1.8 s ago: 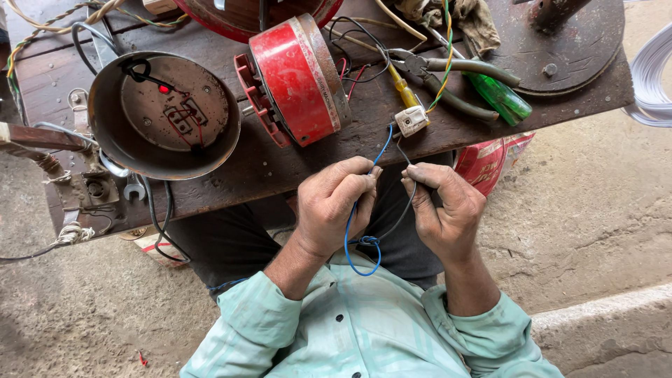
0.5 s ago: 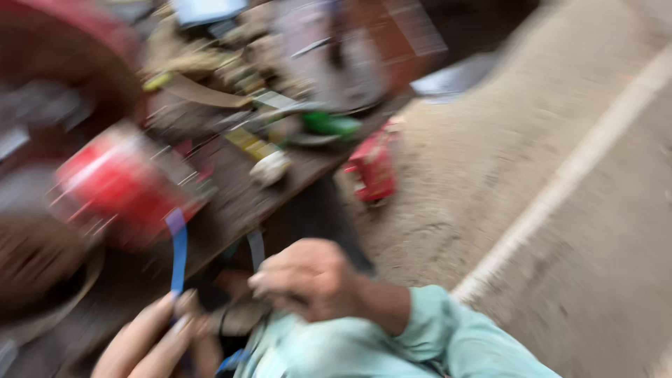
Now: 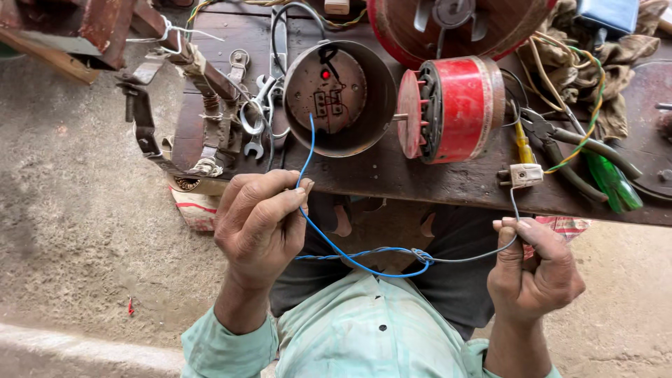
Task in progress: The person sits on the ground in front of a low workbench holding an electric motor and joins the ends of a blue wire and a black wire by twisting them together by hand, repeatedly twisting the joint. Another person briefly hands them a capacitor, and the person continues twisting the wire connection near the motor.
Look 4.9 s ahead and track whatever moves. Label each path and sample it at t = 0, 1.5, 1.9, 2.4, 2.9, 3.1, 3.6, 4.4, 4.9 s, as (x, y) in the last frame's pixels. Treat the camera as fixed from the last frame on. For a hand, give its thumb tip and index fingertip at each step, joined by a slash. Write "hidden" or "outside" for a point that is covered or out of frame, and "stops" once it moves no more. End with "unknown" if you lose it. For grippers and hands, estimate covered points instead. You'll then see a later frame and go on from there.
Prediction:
blue and black twisted wire pair: (421, 255) (414, 231) (416, 235) (423, 231) (427, 226) (425, 221) (424, 223) stops
left hand: (314, 186)/(303, 192) (294, 143)/(298, 140) (299, 141)/(312, 142) (307, 138)/(312, 143) (307, 142)/(315, 141) (314, 133)/(317, 136) (316, 130)/(318, 133) (311, 134)/(318, 130) (311, 133)/(320, 130)
right hand: (506, 225)/(519, 227) (479, 223)/(490, 213) (471, 222)/(479, 217) (476, 220)/(484, 212) (480, 213)/(485, 204) (480, 209)/(485, 199) (481, 210)/(487, 202) (480, 217)/(488, 209) (480, 216)/(488, 207)

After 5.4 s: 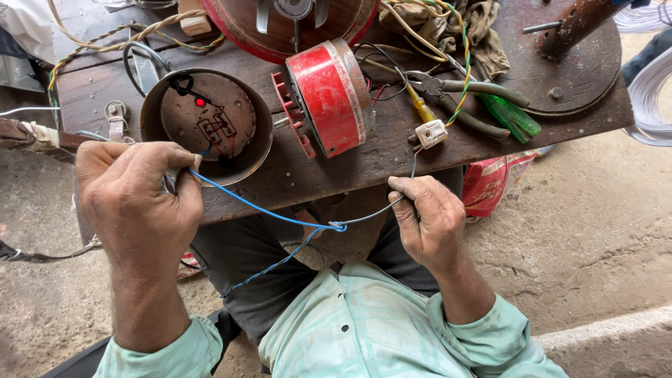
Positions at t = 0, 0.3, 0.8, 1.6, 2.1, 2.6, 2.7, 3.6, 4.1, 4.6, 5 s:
blue and black twisted wire pair: (337, 227) (336, 230) (339, 231) (346, 222) (350, 224) (347, 215) (346, 215) (348, 210) (348, 213) (347, 203) (346, 203)
left hand: (190, 166)/(191, 163) (184, 170)/(185, 170) (178, 173)/(184, 172) (188, 173)/(188, 173) (189, 173)/(188, 171) (193, 165)/(191, 165) (195, 165)/(191, 163) (188, 167)/(195, 163) (187, 169)/(194, 165) (190, 167)/(194, 162) (194, 159)/(190, 161)
right hand: (391, 193)/(395, 181) (390, 195)/(395, 184) (392, 198)/(396, 185) (403, 190)/(407, 172) (418, 187)/(421, 184) (414, 178)/(415, 177) (412, 178)/(415, 178) (413, 180)/(415, 179) (410, 179)/(415, 179) (408, 172)/(412, 170) (410, 168)/(414, 167)

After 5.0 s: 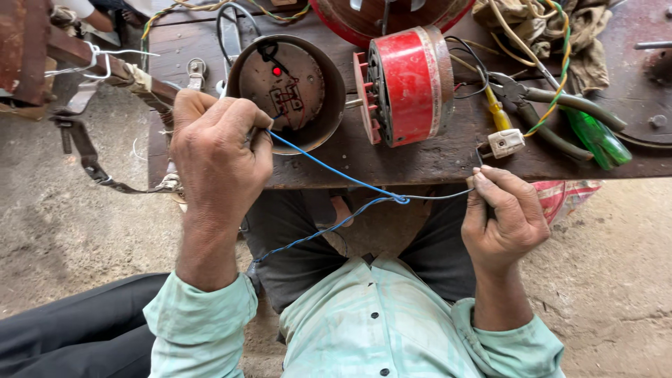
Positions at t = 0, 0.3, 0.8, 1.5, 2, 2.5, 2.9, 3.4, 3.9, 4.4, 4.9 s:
blue and black twisted wire pair: (401, 198) (401, 196) (397, 196) (399, 197) (399, 193) (396, 191) (396, 191) (399, 194) (401, 196) (402, 195) (391, 223)
left hand: (265, 129)/(263, 129) (261, 131)/(259, 132) (259, 124)/(259, 120) (256, 123)/(261, 127) (266, 120)/(262, 120) (259, 122)/(257, 120) (256, 123)/(257, 121) (251, 124)/(258, 123) (252, 124)/(261, 125) (254, 124)/(260, 125) (274, 157)/(275, 148)

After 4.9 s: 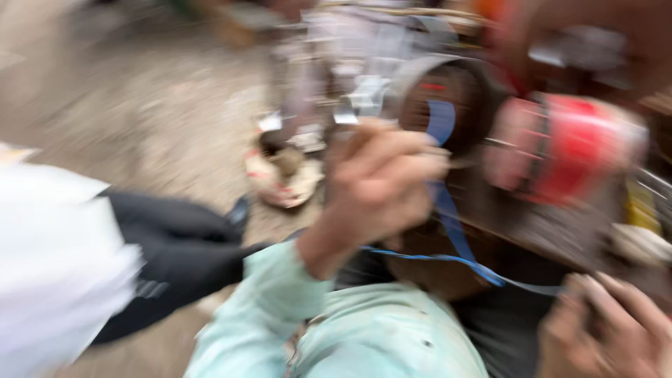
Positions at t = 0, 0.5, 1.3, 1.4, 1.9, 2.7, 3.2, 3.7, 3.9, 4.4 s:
blue and black twisted wire pair: (488, 275) (402, 277) (469, 269) (467, 269) (483, 276) (486, 275) (474, 313) (498, 306) (503, 318) (498, 298)
left hand: (422, 170)/(437, 163) (433, 182)/(427, 191) (455, 231)/(450, 241) (454, 231)/(449, 241) (406, 222)/(400, 228) (368, 205)/(361, 216) (399, 235)/(391, 244) (409, 244)/(402, 250) (407, 242)/(400, 248) (408, 230)/(399, 237)

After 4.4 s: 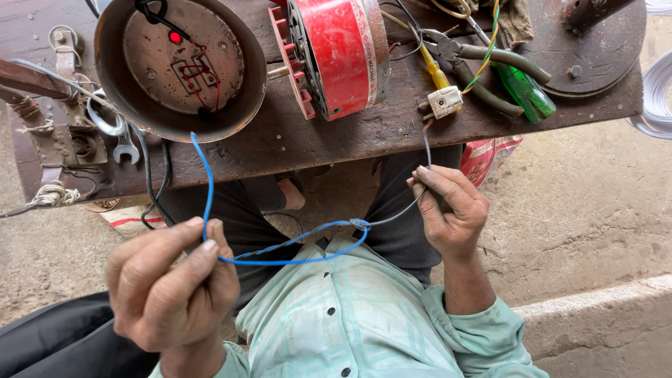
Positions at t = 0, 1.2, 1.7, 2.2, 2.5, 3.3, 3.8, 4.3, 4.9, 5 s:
blue and black twisted wire pair: (359, 225) (340, 214) (344, 210) (360, 199) (360, 194) (357, 189) (352, 180) (351, 187) (315, 286) (311, 290)
left hand: (224, 225)/(212, 243) (178, 125)/(179, 128) (172, 128)/(179, 125) (178, 130)/(186, 131) (177, 126)/(184, 130) (174, 121)/(180, 126) (164, 122)/(169, 121) (162, 122)/(167, 122) (247, 203)/(203, 228) (250, 207)/(203, 229)
right hand: (418, 184)/(421, 171) (418, 172)/(427, 169) (417, 167)/(421, 158) (431, 159)/(438, 148) (431, 157)/(437, 146) (425, 147)/(433, 135) (423, 144)/(430, 135) (422, 146)/(429, 134) (355, 213)/(351, 204) (347, 215)/(342, 205)

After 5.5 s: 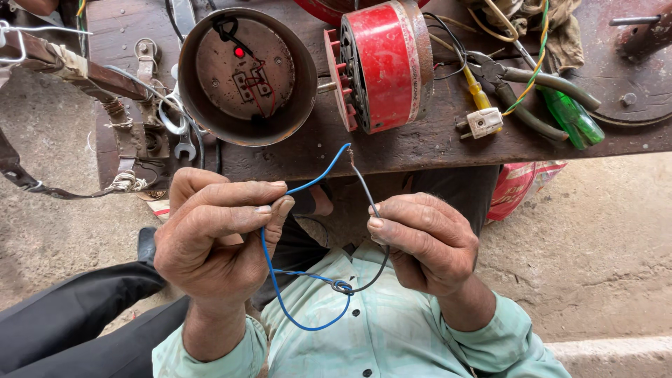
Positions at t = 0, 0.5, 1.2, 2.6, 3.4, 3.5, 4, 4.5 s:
blue and black twisted wire pair: (342, 287) (340, 288) (364, 358) (377, 362) (397, 331) (403, 326) (392, 331) (381, 228)
round metal housing with red indicator light: (248, 77) (248, 77) (249, 73) (260, 62) (258, 57) stops
left hand: (297, 204)/(262, 216) (253, 208)/(204, 201) (186, 93)/(175, 63) (183, 60)/(221, 51) (198, 77)/(186, 60) (216, 99)/(182, 71) (322, 232)/(335, 208) (233, 127)/(240, 120)
right hand: (383, 230)/(377, 220) (401, 238)/(408, 229) (457, 317)/(458, 320) (450, 319)/(472, 329) (485, 292)/(502, 300) (493, 294)/(508, 296) (480, 283)/(497, 286) (476, 196)/(488, 192)

